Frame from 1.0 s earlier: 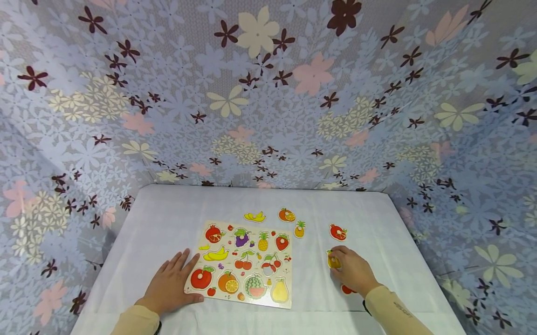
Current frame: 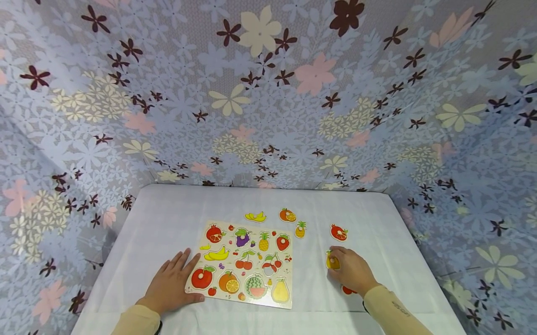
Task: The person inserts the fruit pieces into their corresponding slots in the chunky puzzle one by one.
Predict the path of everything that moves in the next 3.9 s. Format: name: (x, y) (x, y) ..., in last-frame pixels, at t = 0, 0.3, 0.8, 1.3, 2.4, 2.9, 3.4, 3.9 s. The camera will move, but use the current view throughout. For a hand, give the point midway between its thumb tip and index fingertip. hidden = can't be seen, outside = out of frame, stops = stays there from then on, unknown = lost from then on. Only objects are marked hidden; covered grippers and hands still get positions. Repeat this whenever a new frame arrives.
yellow pear puzzle piece: (333, 261) (332, 261) (328, 261) (325, 262) (305, 271) (290, 284) (285, 290) (282, 292)
right hand: (335, 262) (333, 260) (329, 262) (327, 263) (308, 274) (294, 287) (288, 291) (284, 293)

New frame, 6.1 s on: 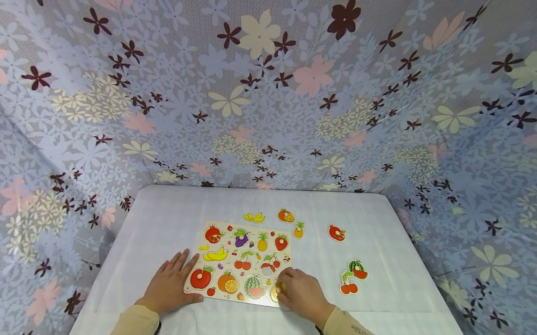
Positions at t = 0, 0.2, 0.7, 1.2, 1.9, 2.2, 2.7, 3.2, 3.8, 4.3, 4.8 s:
pineapple puzzle piece: (299, 231) (299, 231) (299, 231) (299, 231) (299, 230) (298, 230) (298, 231) (298, 232) (300, 232) (297, 233) (285, 236)
right hand: (285, 289) (286, 287) (296, 269) (306, 247) (305, 232) (304, 231) (302, 232) (302, 234) (304, 234) (302, 235) (289, 238)

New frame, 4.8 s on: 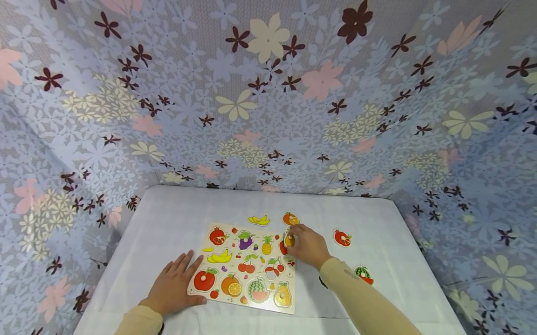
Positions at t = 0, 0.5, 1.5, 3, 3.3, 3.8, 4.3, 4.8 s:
pineapple puzzle piece: (289, 240) (273, 243) (267, 246) stops
right hand: (294, 242) (279, 244) (272, 246) (272, 246) (275, 245) (286, 240) (287, 235) (279, 227)

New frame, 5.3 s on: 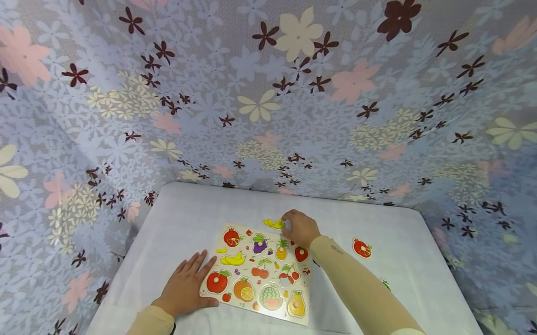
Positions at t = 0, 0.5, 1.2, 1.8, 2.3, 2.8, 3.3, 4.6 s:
banana puzzle piece: (274, 223) (275, 223) (273, 224) (275, 224) (271, 230) (254, 241) (236, 253) (232, 260)
right hand: (288, 224) (282, 224) (280, 222) (282, 223) (278, 230) (263, 241) (247, 253) (242, 259)

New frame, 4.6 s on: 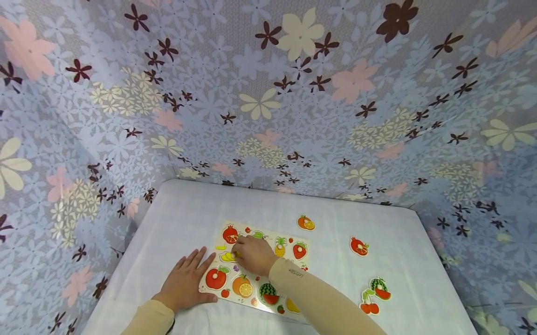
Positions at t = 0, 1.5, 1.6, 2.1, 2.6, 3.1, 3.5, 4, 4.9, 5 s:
right hand: (241, 256) (240, 257) (240, 257) (245, 254) (265, 254) (291, 253) (304, 243) (310, 232) (308, 224) (308, 225)

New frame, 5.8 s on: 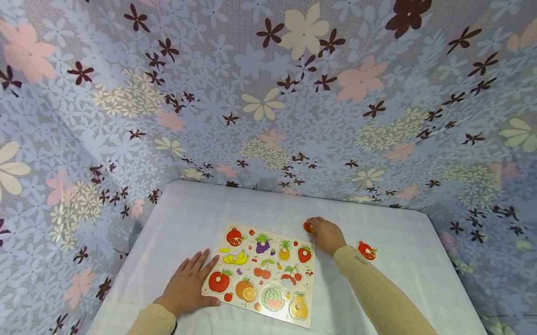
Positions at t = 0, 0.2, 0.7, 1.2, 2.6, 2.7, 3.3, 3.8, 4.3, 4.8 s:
orange fruit puzzle piece: (311, 227) (311, 227) (311, 229) (308, 233) (288, 246) (285, 248) (268, 266) (256, 281) (250, 288) (251, 289)
right hand: (314, 228) (314, 229) (313, 231) (311, 235) (291, 246) (289, 248) (271, 266) (260, 280) (255, 288) (258, 287)

